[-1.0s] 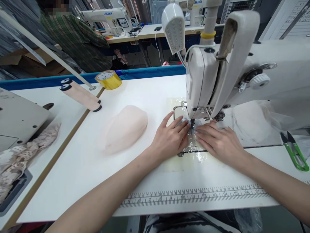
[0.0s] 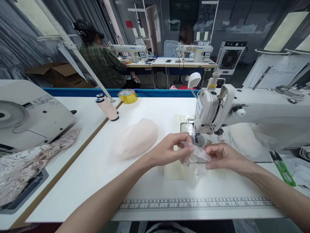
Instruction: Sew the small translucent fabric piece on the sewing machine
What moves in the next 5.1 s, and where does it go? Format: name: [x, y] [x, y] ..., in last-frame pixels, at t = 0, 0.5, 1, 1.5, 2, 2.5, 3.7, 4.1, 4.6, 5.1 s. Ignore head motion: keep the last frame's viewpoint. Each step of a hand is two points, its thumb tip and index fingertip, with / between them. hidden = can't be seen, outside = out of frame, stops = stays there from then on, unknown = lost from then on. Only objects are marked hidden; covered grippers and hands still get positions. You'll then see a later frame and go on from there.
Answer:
translucent mesh fabric piece: [198, 159] [173, 172] [138, 172] [134, 136] [137, 138] [138, 139] [142, 136] stops
translucent mesh fabric piece: hidden hidden hidden hidden hidden hidden [247, 143] [249, 145] [248, 191] [211, 181]
left hand: [195, 148]/[190, 152] [163, 171]/[167, 172] [141, 146]/[137, 153] [133, 118]/[136, 120] [136, 123]/[140, 121] [133, 121]/[137, 118] [242, 156]/[242, 151] [246, 153]/[247, 146] [240, 153]/[234, 160] [207, 163]/[211, 181]
right hand: [205, 168]/[202, 161] [180, 156]/[167, 161] [158, 160]/[157, 160] [152, 137]/[148, 123] [153, 138]/[152, 124] [158, 141]/[160, 124] [258, 154]/[250, 148] [263, 141]/[255, 138] [239, 184]/[262, 193] [212, 157]/[232, 172]

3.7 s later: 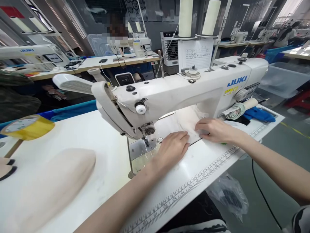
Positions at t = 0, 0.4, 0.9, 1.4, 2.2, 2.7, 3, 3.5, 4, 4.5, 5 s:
translucent mesh fabric piece: [192, 128] [193, 129] [188, 181] [152, 196] [148, 173] [146, 173] [147, 172] [146, 173] [145, 179] [145, 175] [150, 169]
left hand: [189, 142]/[190, 137] [192, 138]/[192, 130] [181, 144]/[181, 152] [146, 176]/[156, 193] [147, 166]/[143, 173] [142, 169]/[145, 167] [142, 170]/[145, 169] [142, 170]/[142, 174] [146, 174]/[145, 177] [145, 169]/[146, 165] [149, 167]/[147, 166]
right hand: [202, 133]/[196, 131] [201, 121]/[197, 121] [179, 180]/[201, 173] [146, 168]/[174, 170] [148, 166]/[152, 165] [151, 167]/[148, 167] [150, 168]/[146, 164] [152, 168]/[144, 168] [154, 173]/[148, 179] [152, 165]/[147, 170] [152, 160]/[152, 165]

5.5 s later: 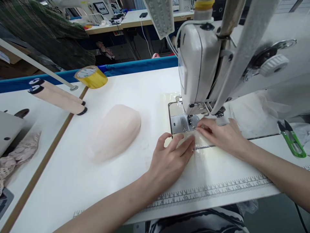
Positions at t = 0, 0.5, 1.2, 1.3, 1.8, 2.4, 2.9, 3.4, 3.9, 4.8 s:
translucent mesh fabric piece: [196, 138] [195, 134] [194, 131] [194, 131] [194, 132] [197, 139] [197, 135] [194, 136] [193, 129] [193, 129]
left hand: [189, 147]/[197, 143] [195, 146]/[195, 133] [195, 143]/[195, 130] [195, 142]/[195, 131] [194, 143]/[194, 131] [190, 144]/[191, 138] [195, 134]/[184, 149] [192, 153]/[199, 144] [189, 140]/[196, 132] [189, 144]/[196, 136]
right hand: [200, 127]/[201, 129] [202, 132]/[196, 125] [200, 130]/[196, 123] [200, 130]/[196, 123] [204, 132]/[199, 126] [207, 146]/[205, 142] [206, 132]/[199, 132] [207, 141]/[201, 147] [203, 132]/[198, 134] [203, 136]/[198, 138]

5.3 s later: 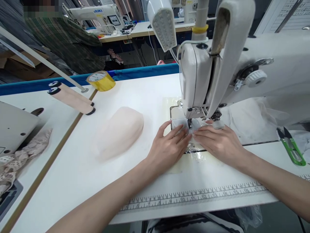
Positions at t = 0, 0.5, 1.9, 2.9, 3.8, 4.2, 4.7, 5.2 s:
translucent mesh fabric piece: [191, 129] [191, 128] [189, 127] [192, 131] [192, 131] [192, 137] stops
left hand: [187, 142]/[193, 136] [187, 139]/[192, 134] [183, 134]/[189, 130] [190, 143]/[193, 133] [193, 145]/[193, 132] [186, 148]/[189, 149] [187, 149]/[193, 140] [187, 148]/[193, 138]
right hand: [201, 137]/[196, 138] [202, 135]/[196, 137] [206, 139]/[188, 137] [204, 135]/[198, 134] [204, 135]/[196, 130] [198, 160]/[196, 143] [203, 145]/[196, 147] [202, 143]/[196, 145]

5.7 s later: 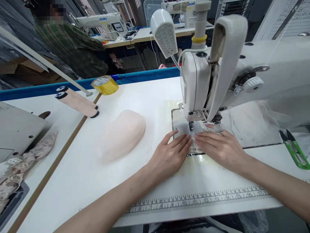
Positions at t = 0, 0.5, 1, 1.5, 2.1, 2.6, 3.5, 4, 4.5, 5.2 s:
translucent mesh fabric piece: [192, 136] [192, 136] [192, 132] [191, 132] [194, 146] [194, 150] [194, 153] [199, 162] [194, 145] [194, 136]
left hand: [188, 150]/[194, 143] [191, 152]/[194, 142] [191, 143]/[192, 133] [189, 139]/[187, 127] [183, 144]/[180, 141] [190, 151]/[189, 154] [190, 150]/[193, 149] [196, 160]/[196, 163] [192, 155]/[197, 153] [194, 150]/[197, 139]
right hand: [201, 144]/[195, 143] [200, 143]/[196, 140] [197, 140]/[194, 132] [205, 137]/[199, 131] [211, 151]/[211, 163] [197, 148]/[197, 149] [200, 154]/[194, 148] [201, 154]/[203, 161] [198, 140]/[196, 143] [200, 136]/[197, 128]

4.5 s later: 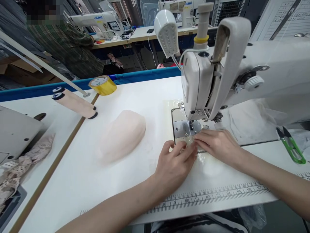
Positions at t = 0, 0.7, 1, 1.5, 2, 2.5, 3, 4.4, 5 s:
translucent mesh fabric piece: [195, 144] [194, 134] [194, 134] [194, 133] [196, 136] [197, 134] [197, 134] [196, 131] [196, 137]
left hand: [193, 153]/[198, 151] [195, 148]/[198, 138] [195, 146]/[196, 136] [195, 145]/[196, 135] [188, 144]/[195, 136] [191, 132]/[195, 138] [189, 135]/[197, 132] [188, 131]/[193, 132] [192, 142]/[197, 138]
right hand: [199, 138]/[197, 141] [200, 134]/[197, 127] [201, 134]/[197, 126] [201, 134]/[197, 124] [202, 149]/[201, 145] [202, 138]/[197, 130] [205, 133]/[199, 131] [203, 129]/[201, 129] [206, 138]/[199, 138]

